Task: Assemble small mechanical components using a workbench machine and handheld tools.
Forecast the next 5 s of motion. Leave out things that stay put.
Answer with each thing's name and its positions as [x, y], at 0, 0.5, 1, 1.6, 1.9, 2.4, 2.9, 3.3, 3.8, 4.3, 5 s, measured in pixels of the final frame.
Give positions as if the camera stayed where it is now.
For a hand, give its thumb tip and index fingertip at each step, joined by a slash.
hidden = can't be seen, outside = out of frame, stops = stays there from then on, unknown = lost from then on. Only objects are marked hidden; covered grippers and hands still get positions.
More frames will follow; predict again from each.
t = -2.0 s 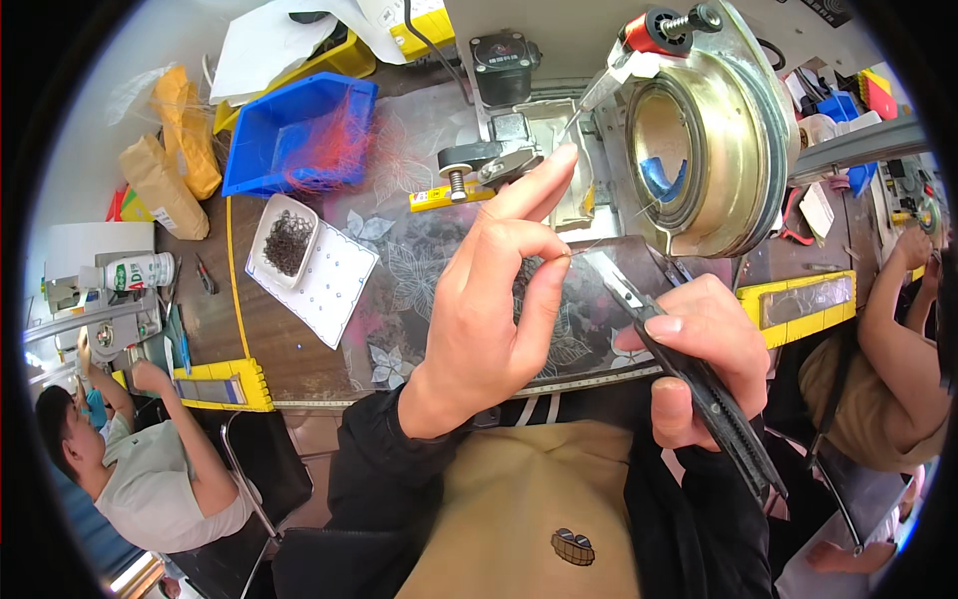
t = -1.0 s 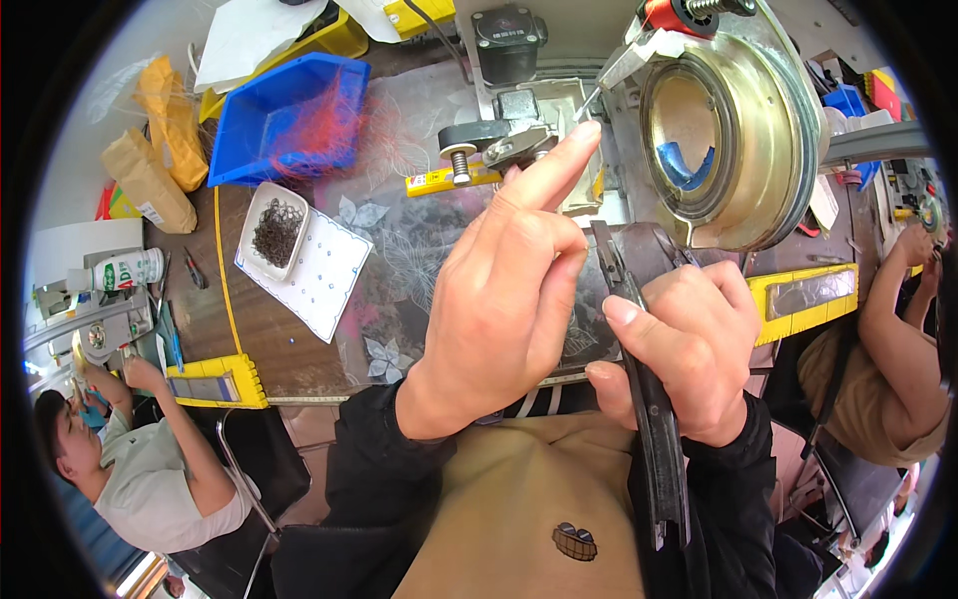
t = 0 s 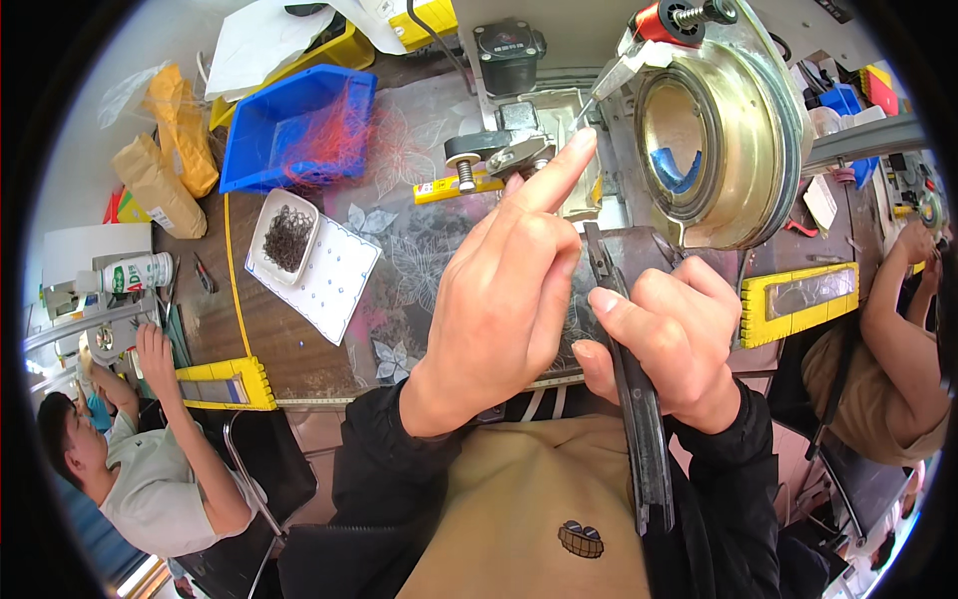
black utility knife: [633, 383] [710, 355] [730, 355] [695, 362] [688, 369] [665, 388] [694, 390] [634, 332] [604, 307] [583, 314] [583, 314]
left hand: [569, 250]/[566, 242] [557, 248]/[568, 244] [558, 245]/[573, 240] [561, 249]/[573, 244] [563, 248]/[572, 244] [565, 248]/[572, 244] [560, 257]/[566, 254] [558, 250]/[560, 242] [538, 196]/[529, 187] [604, 156]/[625, 118] [552, 137]/[581, 89]
right hand: [561, 339]/[605, 306] [678, 367]/[683, 316] [716, 361]/[717, 323] [604, 377]/[646, 297] [597, 383]/[636, 297] [579, 384]/[628, 312] [645, 423]/[685, 347] [617, 331]/[617, 298] [646, 313]/[644, 270] [706, 172]/[696, 155] [694, 179]/[696, 158]

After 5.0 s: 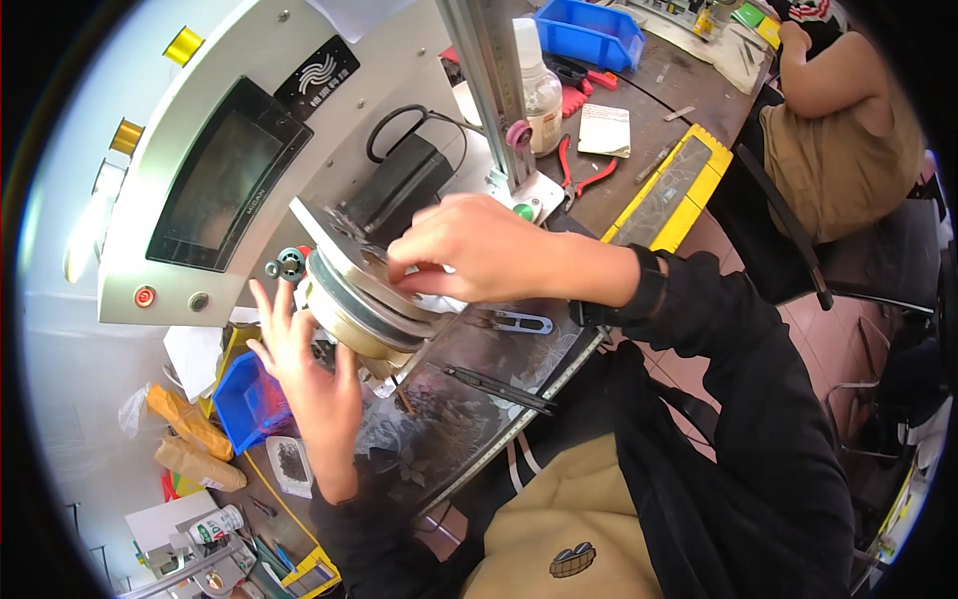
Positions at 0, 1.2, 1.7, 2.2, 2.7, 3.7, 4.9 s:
left hand: [339, 339]/[325, 307] [614, 352]/[621, 296] [624, 365]/[617, 296] [614, 369]/[614, 296] [610, 372]/[616, 296] [615, 362]/[619, 293] [460, 481]/[452, 457]
right hand: [414, 292]/[405, 277] [786, 255]/[791, 250] [672, 257]/[670, 258] [674, 258]/[668, 258] [675, 258]/[671, 258] [659, 292]/[659, 295] [506, 435]/[478, 429]

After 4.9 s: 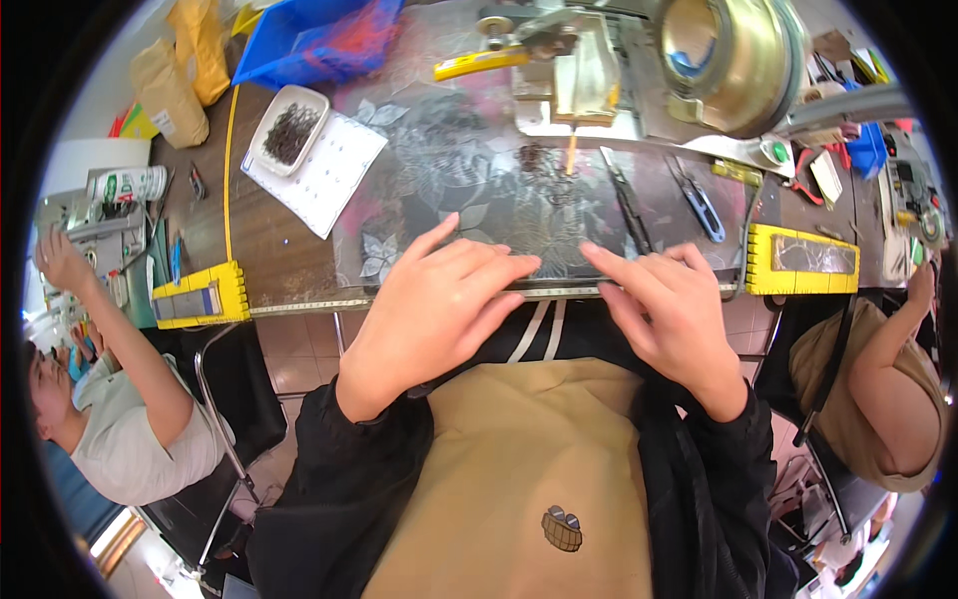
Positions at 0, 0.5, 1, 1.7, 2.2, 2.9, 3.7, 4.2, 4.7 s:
left hand: [507, 299]/[528, 265] [511, 251]/[527, 230] [527, 222]/[556, 210] [516, 214]/[529, 207] [503, 200]/[501, 194] [520, 197]/[518, 190] [496, 219]/[491, 213] [504, 225]/[499, 217] unknown
right hand: [607, 292]/[595, 261] [580, 267]/[549, 223] [579, 266]/[550, 227] [559, 268]/[534, 225] [562, 283]/[551, 262] [574, 248]/[586, 257] [548, 248]/[546, 226] [546, 240]/[556, 239] [544, 243]/[551, 238]

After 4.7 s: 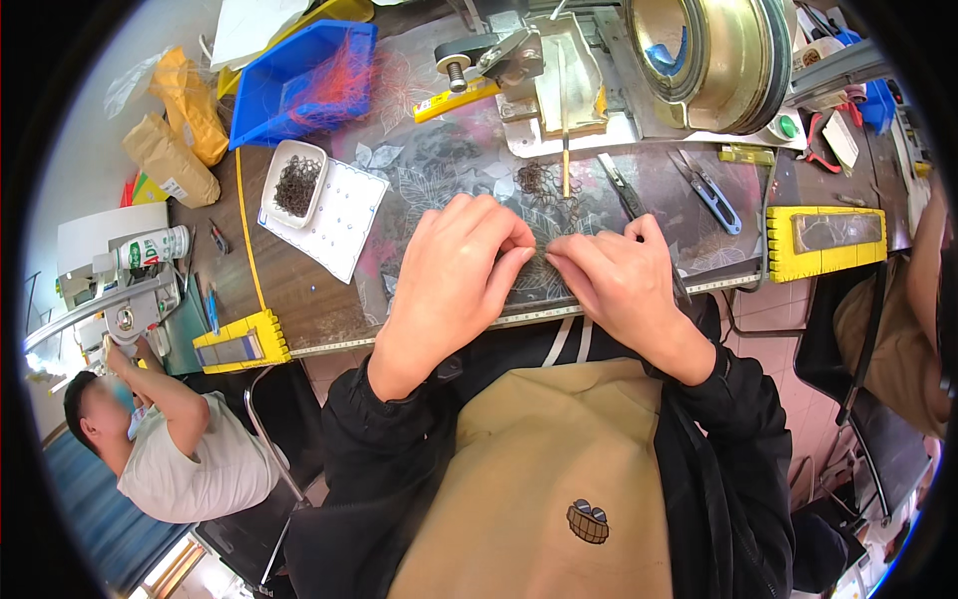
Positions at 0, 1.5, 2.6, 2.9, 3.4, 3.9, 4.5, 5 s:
small dark fishing hook: [540, 250] [587, 196] hidden hidden [567, 46] [569, 41] [571, 48] hidden
right hand: [559, 259]/[564, 253] [594, 202]/[601, 220] [567, 204]/[588, 225] [553, 150]/[565, 174] [566, 44]/[579, 82] [566, 45]/[580, 79] [575, 48]/[580, 78] [568, 35]/[582, 65]

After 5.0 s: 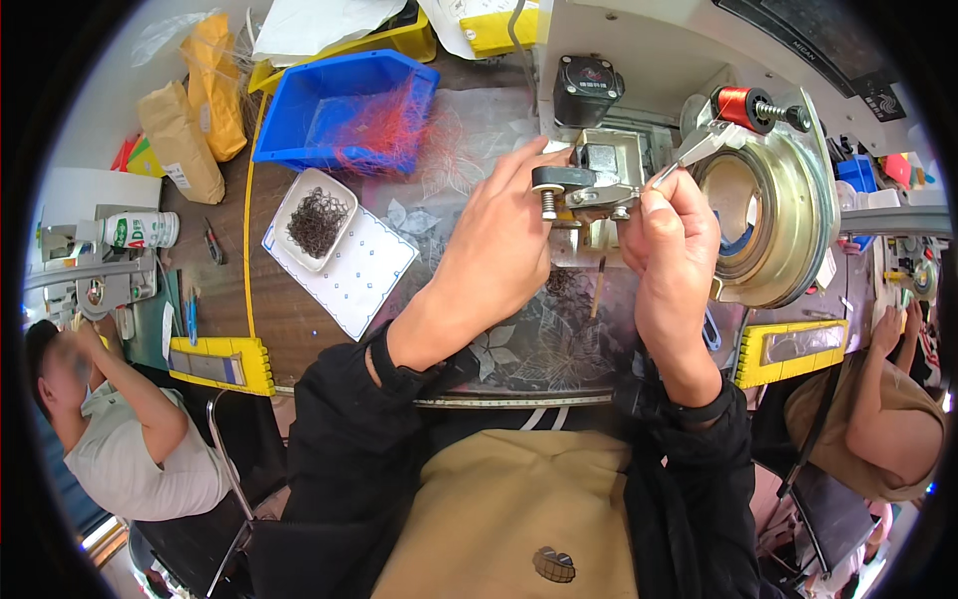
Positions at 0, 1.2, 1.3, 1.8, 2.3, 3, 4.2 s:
left hand: [536, 225]/[569, 172] [525, 236]/[532, 132] [515, 235]/[527, 132] [517, 209]/[525, 160] [524, 216]/[528, 164] [650, 446]/[712, 393] [398, 348]/[408, 347]
right hand: [647, 188]/[645, 214] [640, 382]/[641, 356] [778, 383]/[781, 369] unknown

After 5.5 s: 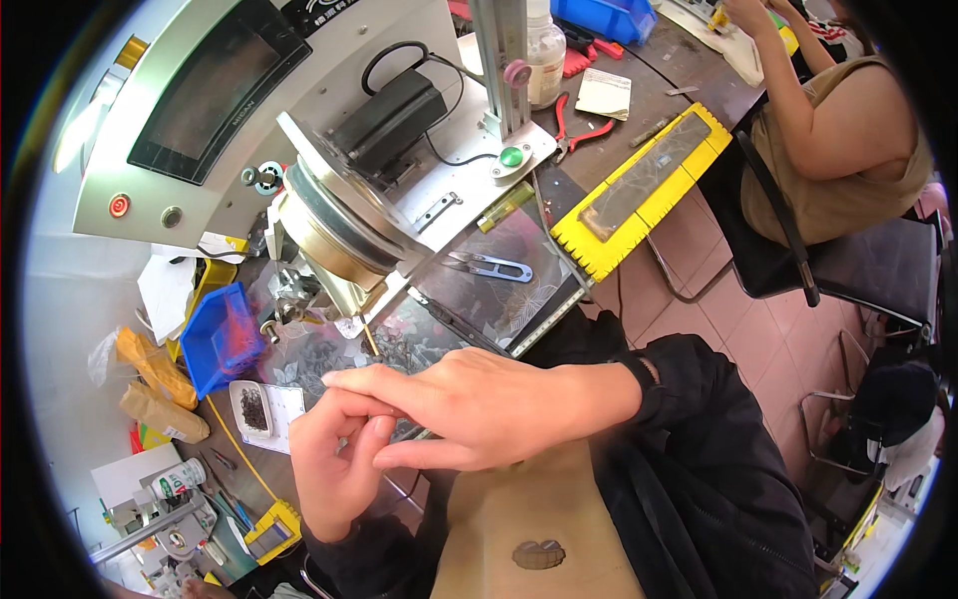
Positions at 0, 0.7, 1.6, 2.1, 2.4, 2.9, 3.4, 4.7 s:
left hand: [382, 411]/[381, 409] [285, 363]/[292, 353] [306, 305]/[291, 268] [321, 301]/[296, 266] [324, 269]/[309, 246] [277, 308]/[275, 297] [264, 345]/[262, 340] [287, 349]/[289, 337]
right hand: [394, 460]/[345, 382] [494, 128]/[499, 131] [413, 181]/[420, 182] [390, 187]/[390, 189] [384, 193]/[384, 193] [406, 193]/[418, 197] [434, 148]/[463, 158] [564, 56]/[586, 78]

